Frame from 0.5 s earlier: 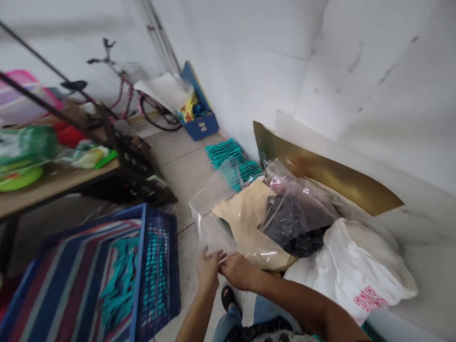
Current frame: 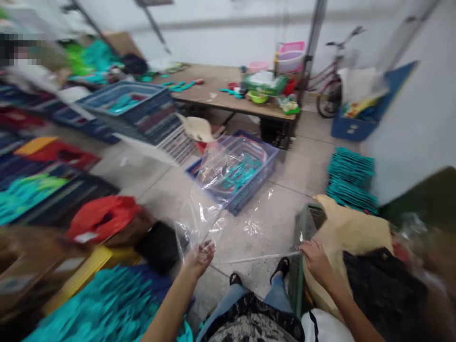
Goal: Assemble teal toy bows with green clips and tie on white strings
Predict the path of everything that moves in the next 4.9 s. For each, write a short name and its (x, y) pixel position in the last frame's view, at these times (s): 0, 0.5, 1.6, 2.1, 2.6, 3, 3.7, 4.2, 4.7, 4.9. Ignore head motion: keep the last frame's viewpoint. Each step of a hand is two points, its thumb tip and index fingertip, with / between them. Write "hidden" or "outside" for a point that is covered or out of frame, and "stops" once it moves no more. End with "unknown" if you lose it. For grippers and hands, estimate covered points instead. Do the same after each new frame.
clear plastic sheet: (241, 207) (82, 261) (32, 146) (4, 160) outside outside outside outside outside outside
right hand: (306, 251)/(297, 251) (157, 232)/(159, 237) (71, 115)/(77, 117) (37, 124)/(42, 126) (8, 139)/(15, 140) (12, 153)/(19, 155) (26, 168)/(32, 168) (5, 189)/(5, 187) (18, 193)/(16, 190) (8, 190)/(10, 186)

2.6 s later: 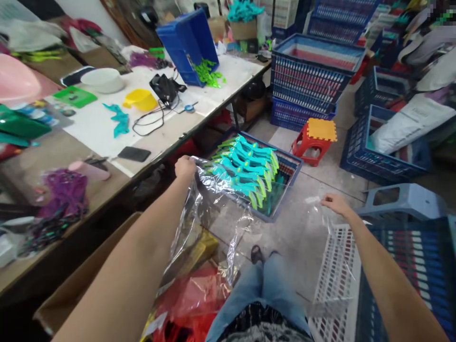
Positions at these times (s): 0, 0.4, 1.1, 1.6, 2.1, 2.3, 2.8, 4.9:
clear plastic sheet: (253, 242) (252, 222) (250, 186) (250, 187) (245, 187) (244, 185) (252, 187) (212, 174)
left hand: (192, 156)/(192, 158) (209, 139)/(209, 141) (229, 131)/(224, 123) (217, 161)/(212, 156) unknown
right hand: (320, 203)/(320, 205) (303, 172)/(300, 175) (290, 162)/(289, 165) (262, 164)/(265, 160) (259, 170)/(264, 164) (261, 167)/(266, 162) (254, 182)/(256, 175) (330, 192)/(326, 191)

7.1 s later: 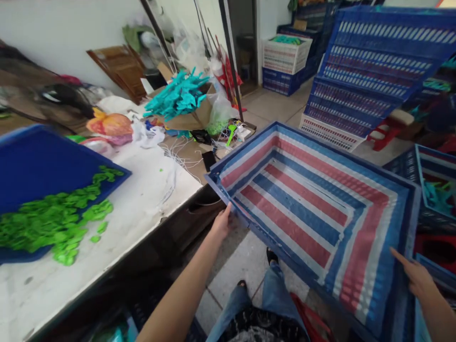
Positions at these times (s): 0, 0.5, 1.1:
blue crate with striped lining: (310, 214) (308, 207) (295, 213)
left hand: (231, 202)/(231, 206) (243, 206)/(239, 199) (252, 225)/(243, 218)

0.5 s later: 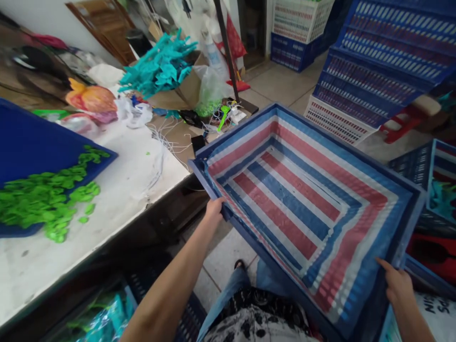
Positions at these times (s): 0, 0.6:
blue crate with striped lining: (299, 204) (285, 210)
left hand: (227, 201)/(224, 193) (234, 222)/(226, 214)

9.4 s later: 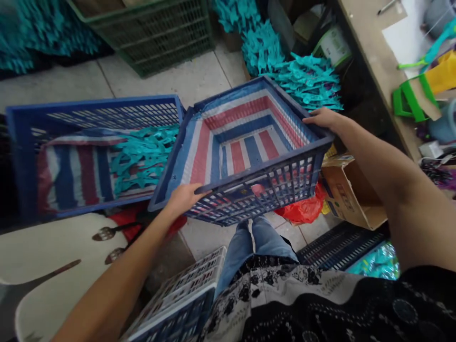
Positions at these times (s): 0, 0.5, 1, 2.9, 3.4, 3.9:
blue crate with striped lining: (242, 152) (248, 162) (253, 179) (323, 312) outside outside
left hand: (210, 191)/(205, 194) (204, 191)/(197, 197) (208, 209)/(200, 214) unknown
right hand: (303, 119)/(310, 123) (316, 86)/(312, 117) (310, 136)/(310, 131) outside/(454, 315) outside outside

